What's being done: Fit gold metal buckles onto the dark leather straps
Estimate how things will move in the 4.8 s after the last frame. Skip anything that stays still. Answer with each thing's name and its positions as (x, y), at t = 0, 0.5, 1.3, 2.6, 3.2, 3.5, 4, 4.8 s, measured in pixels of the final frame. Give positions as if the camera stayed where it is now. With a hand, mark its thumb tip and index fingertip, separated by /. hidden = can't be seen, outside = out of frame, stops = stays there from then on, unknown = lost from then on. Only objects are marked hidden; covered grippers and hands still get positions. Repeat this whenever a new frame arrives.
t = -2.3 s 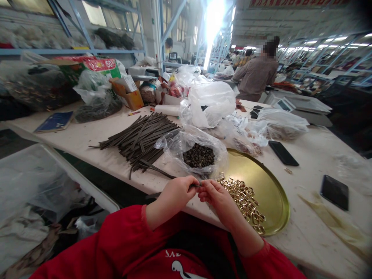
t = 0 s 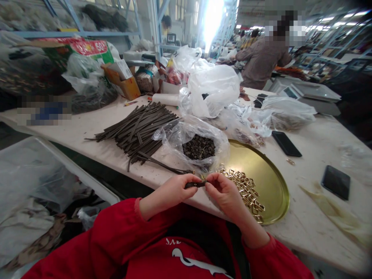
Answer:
dark leather strap: (194, 184) (193, 181) (195, 197) (194, 203) (194, 201) (191, 201) (192, 206) (188, 201)
gold metal buckle: (203, 180) (201, 178) (198, 191) (205, 200) (199, 199) (197, 200) (198, 207) (195, 203)
left hand: (196, 189)/(202, 183) (196, 184)/(201, 179) (196, 195)/(200, 176) (196, 200)/(198, 193) (193, 203)/(190, 214) (191, 203)/(191, 212) (197, 212)/(197, 217) (185, 200)/(181, 211)
right hand: (206, 185)/(208, 184) (199, 184)/(201, 182) (199, 194)/(194, 187) (199, 198)/(192, 192) (200, 199)/(194, 191) (201, 201)/(198, 197) (207, 206)/(207, 211) (190, 204)/(188, 201)

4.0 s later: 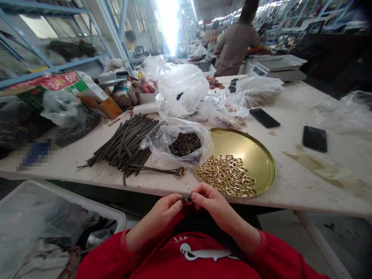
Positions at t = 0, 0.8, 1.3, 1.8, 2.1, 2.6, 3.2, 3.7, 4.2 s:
dark leather strap: (184, 199) (183, 196) (165, 173) (157, 173) stops
gold metal buckle: (189, 198) (187, 195) (181, 182) (177, 173) (179, 171) (181, 168) stops
dark leather strap: hidden hidden hidden (122, 139) (161, 184) (168, 175) (166, 177) (175, 172) (176, 175)
small dark leather loop: hidden hidden hidden hidden hidden hidden (184, 148) (187, 154) (176, 174)
left hand: (186, 202)/(190, 207) (176, 195)/(176, 206) (156, 155)/(155, 158) (122, 142)/(123, 143) (147, 198)/(146, 198) (171, 176)/(176, 174) (170, 170)/(176, 166) (174, 180)/(182, 174) (178, 178)/(183, 185)
right hand: (192, 194)/(195, 199) (182, 198)/(180, 196) (179, 172)/(179, 164) (182, 178)/(179, 170) (182, 165)/(178, 167) (181, 148)/(181, 153) (184, 150)/(184, 149) (188, 151)/(191, 154) (177, 175)/(179, 174)

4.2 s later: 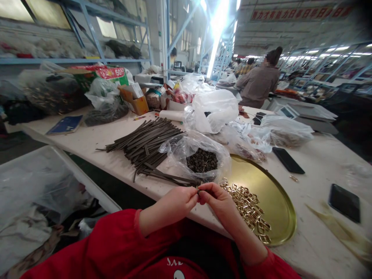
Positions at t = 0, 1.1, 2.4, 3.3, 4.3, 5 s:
dark leather strap: (196, 191) (203, 185) (198, 190) (198, 186) (198, 192) (198, 192)
left hand: (199, 195)/(201, 204) (200, 185)/(199, 196) (204, 197)/(200, 201) (205, 194)/(200, 198) (202, 201)/(202, 203) (205, 199)/(203, 201)
right hand: (201, 191)/(200, 190) (223, 180)/(223, 176) (207, 200)/(204, 206) (207, 196)/(207, 191) (212, 198)/(210, 193) (208, 198)/(205, 198)

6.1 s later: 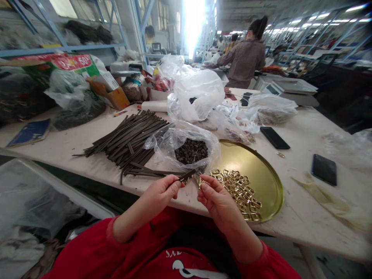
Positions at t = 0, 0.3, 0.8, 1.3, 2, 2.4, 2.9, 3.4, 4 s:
dark leather strap: (183, 178) (189, 185) (190, 186) (192, 190) (196, 192) (191, 195) (192, 197) (191, 194) (189, 196)
gold metal buckle: (201, 183) (201, 182) (198, 182) (191, 193) (191, 197) (191, 197) (193, 198) (194, 194) (196, 194)
left hand: (182, 184)/(183, 192) (186, 190)/(187, 197) (185, 191)/(189, 195) (192, 195)/(191, 199) (192, 198)/(189, 203) (189, 198)/(185, 202) (191, 200)/(188, 200) (191, 197)/(194, 197) (195, 197)/(195, 196)
right hand: (203, 186)/(202, 179) (202, 184)/(202, 178) (200, 184)/(196, 177) (192, 193)/(191, 192) (194, 196)/(195, 195) (201, 198)/(193, 195) (196, 200)/(201, 199) (197, 195)/(200, 193) (203, 199)/(200, 195)

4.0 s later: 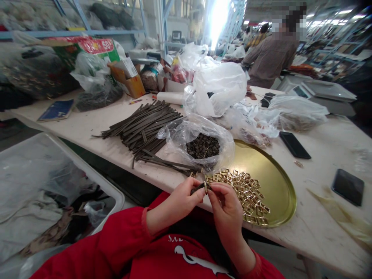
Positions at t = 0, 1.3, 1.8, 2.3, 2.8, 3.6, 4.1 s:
dark leather strap: (198, 188) (197, 174) (195, 169) (196, 167) (199, 171) (194, 176) (197, 176)
gold metal buckle: (206, 188) (202, 172) (200, 167) (200, 170) (203, 172) (202, 170) (203, 175)
small dark leather loop: hidden hidden (203, 148) (205, 158) (203, 170) hidden hidden
left hand: (204, 190)/(203, 189) (199, 174)/(200, 178) (198, 170)/(199, 174) (198, 162)/(198, 166) (199, 172)/(200, 177) (203, 181)/(201, 162) (195, 182)/(204, 162)
right hand: (212, 192)/(210, 189) (207, 158)/(204, 157) (203, 152)/(202, 152) (206, 159)/(204, 161) (203, 166)/(202, 171) (198, 176)/(194, 170) (200, 179)/(194, 175)

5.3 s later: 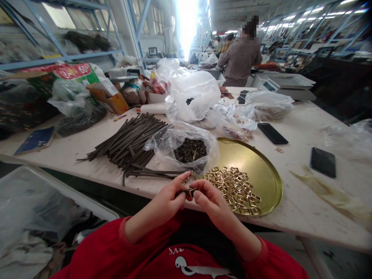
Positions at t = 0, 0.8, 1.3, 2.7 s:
dark leather strap: (185, 192) (187, 190) (192, 193) (193, 197)
gold metal buckle: (192, 192) (196, 191) (204, 191) (204, 197)
left hand: (188, 194)/(191, 173) (190, 192)/(193, 173) (188, 195)/(188, 181) (193, 197)/(192, 195)
right hand: (192, 194)/(190, 190) (192, 194)/(189, 192) (196, 191)/(197, 193) (194, 196)/(197, 197)

